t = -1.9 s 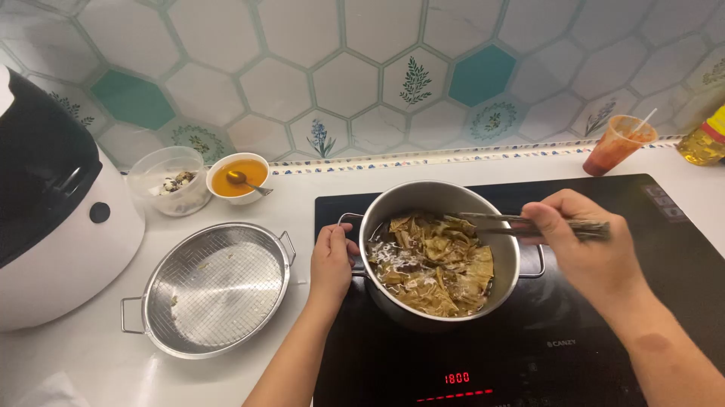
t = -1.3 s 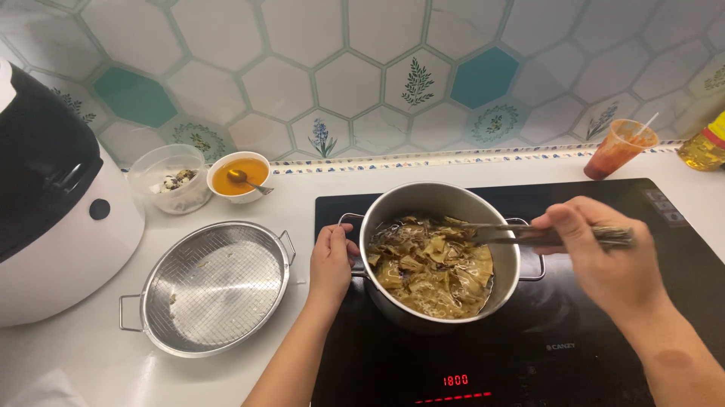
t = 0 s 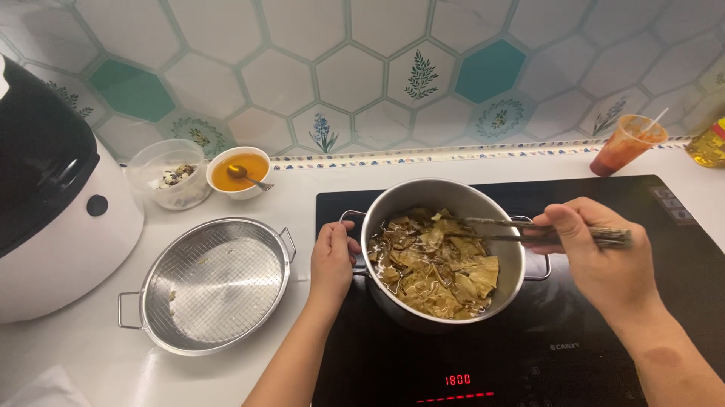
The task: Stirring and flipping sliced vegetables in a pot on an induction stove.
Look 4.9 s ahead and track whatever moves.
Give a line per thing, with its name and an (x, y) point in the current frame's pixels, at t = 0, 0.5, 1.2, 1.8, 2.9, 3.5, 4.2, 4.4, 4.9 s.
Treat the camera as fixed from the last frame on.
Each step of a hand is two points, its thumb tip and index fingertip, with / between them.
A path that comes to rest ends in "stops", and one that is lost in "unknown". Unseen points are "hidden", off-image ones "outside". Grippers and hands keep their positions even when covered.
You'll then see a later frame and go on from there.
pair of long dark chopsticks: (544, 232) (511, 238) (522, 244) (548, 237) (509, 237) (541, 224) (525, 221) (500, 239) (510, 244)
right hand: (556, 211)/(539, 220) (525, 221)/(512, 229) (548, 218)/(529, 228) (583, 203)/(562, 219) (518, 217)/(504, 226) (552, 185)/(539, 205) (526, 189)/(520, 212) (503, 211)/(490, 225) (505, 204)/(500, 232)

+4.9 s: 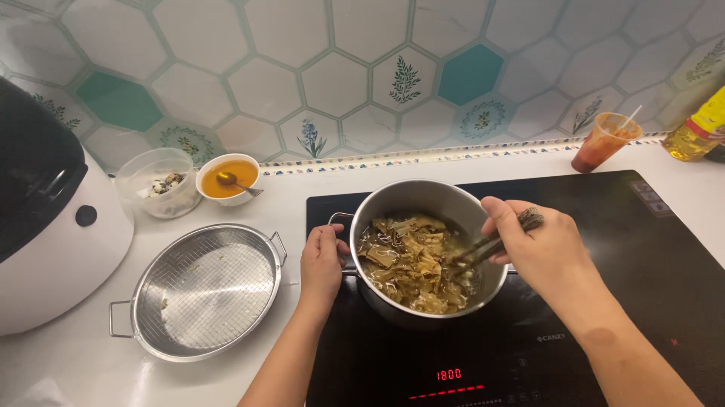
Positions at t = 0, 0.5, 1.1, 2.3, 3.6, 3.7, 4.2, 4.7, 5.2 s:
pair of long dark chopsticks: (495, 242) (499, 254) (514, 232) (488, 247) (496, 220) (460, 228) (507, 211) (487, 230) (493, 234)
right hand: (489, 202)/(486, 230) (501, 235)/(492, 241) (518, 210)/(510, 216) (509, 218)/(499, 228) (508, 184)/(495, 205) (473, 206)/(463, 214) (514, 188)/(502, 203) (490, 214)/(481, 222) (494, 204)/(486, 222)

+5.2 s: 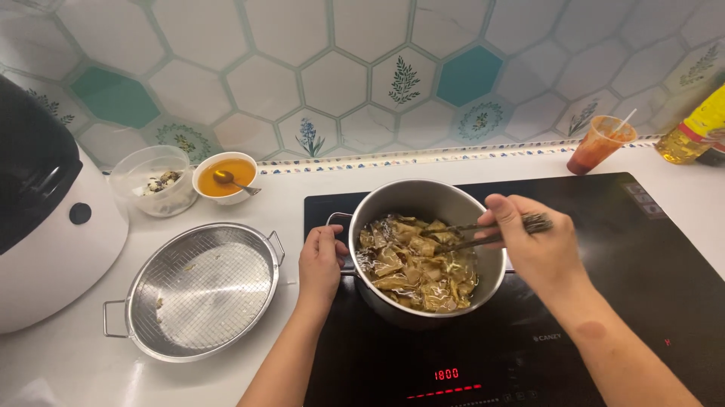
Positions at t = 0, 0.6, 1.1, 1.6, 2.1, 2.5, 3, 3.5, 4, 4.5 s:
pair of long dark chopsticks: (491, 233) (500, 232) (491, 233) (487, 243) (501, 240) (524, 228) (530, 232) (501, 248) (464, 267) (486, 256)
right hand: (492, 203)/(484, 221) (499, 207)/(490, 213) (497, 212)/(486, 219) (480, 228)/(482, 231) (499, 201)/(498, 230) (525, 177)/(519, 206) (539, 183)/(529, 214) (506, 227)/(500, 233) (472, 245)/(464, 250) (494, 230)/(484, 239)

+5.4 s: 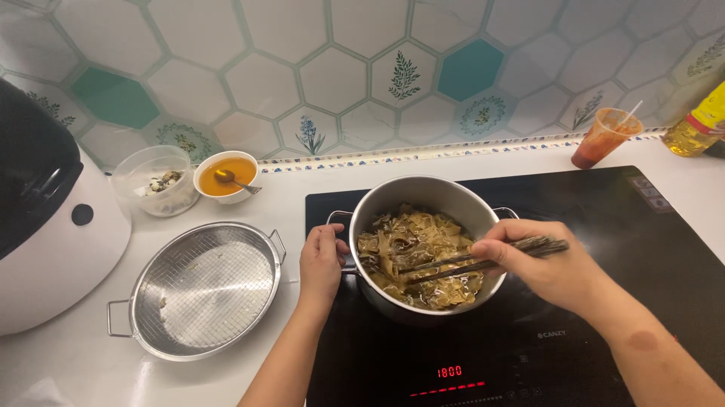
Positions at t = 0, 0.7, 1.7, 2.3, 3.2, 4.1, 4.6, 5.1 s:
pair of long dark chopsticks: (484, 260) (490, 235) (440, 253) (456, 239) (495, 208) (479, 229) (476, 228) (499, 233)
right hand: (486, 247)/(478, 251) (498, 212)/(488, 220) (432, 246)/(433, 247) (448, 237)/(453, 235) (490, 200)/(490, 202) (481, 201)/(476, 215) (471, 215)/(473, 218) (491, 196)/(497, 221)

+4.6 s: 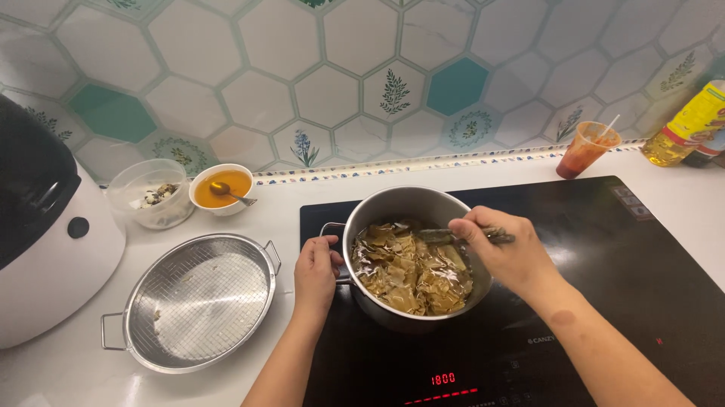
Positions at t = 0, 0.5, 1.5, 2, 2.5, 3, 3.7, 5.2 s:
pair of long dark chopsticks: (464, 236) (487, 240) (488, 244) (511, 233) (509, 249) (511, 250) (511, 244) (467, 241)
left hand: (323, 240)/(337, 242) (322, 240)/(327, 233) stops
right hand: (460, 223)/(461, 226) (478, 205)/(484, 229) (497, 219)/(489, 226) (513, 210)/(507, 218) (516, 206)/(508, 233) (515, 214)/(505, 225) (519, 212)/(509, 229) (465, 229)/(467, 232)

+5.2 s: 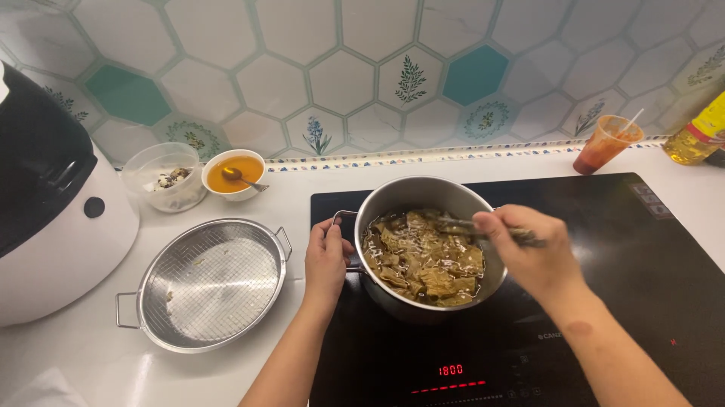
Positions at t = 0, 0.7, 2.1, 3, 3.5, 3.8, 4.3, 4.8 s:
pair of long dark chopsticks: (483, 231) (447, 252) (450, 261) (513, 210) (518, 213) (490, 231) (507, 235) (523, 235)
right hand: (481, 218)/(482, 222) (453, 250)/(450, 248) (451, 252)/(448, 252) (512, 196)/(506, 201) (516, 195)/(509, 199) (486, 211)/(482, 218) (495, 197)/(500, 225) (536, 195)/(520, 209)

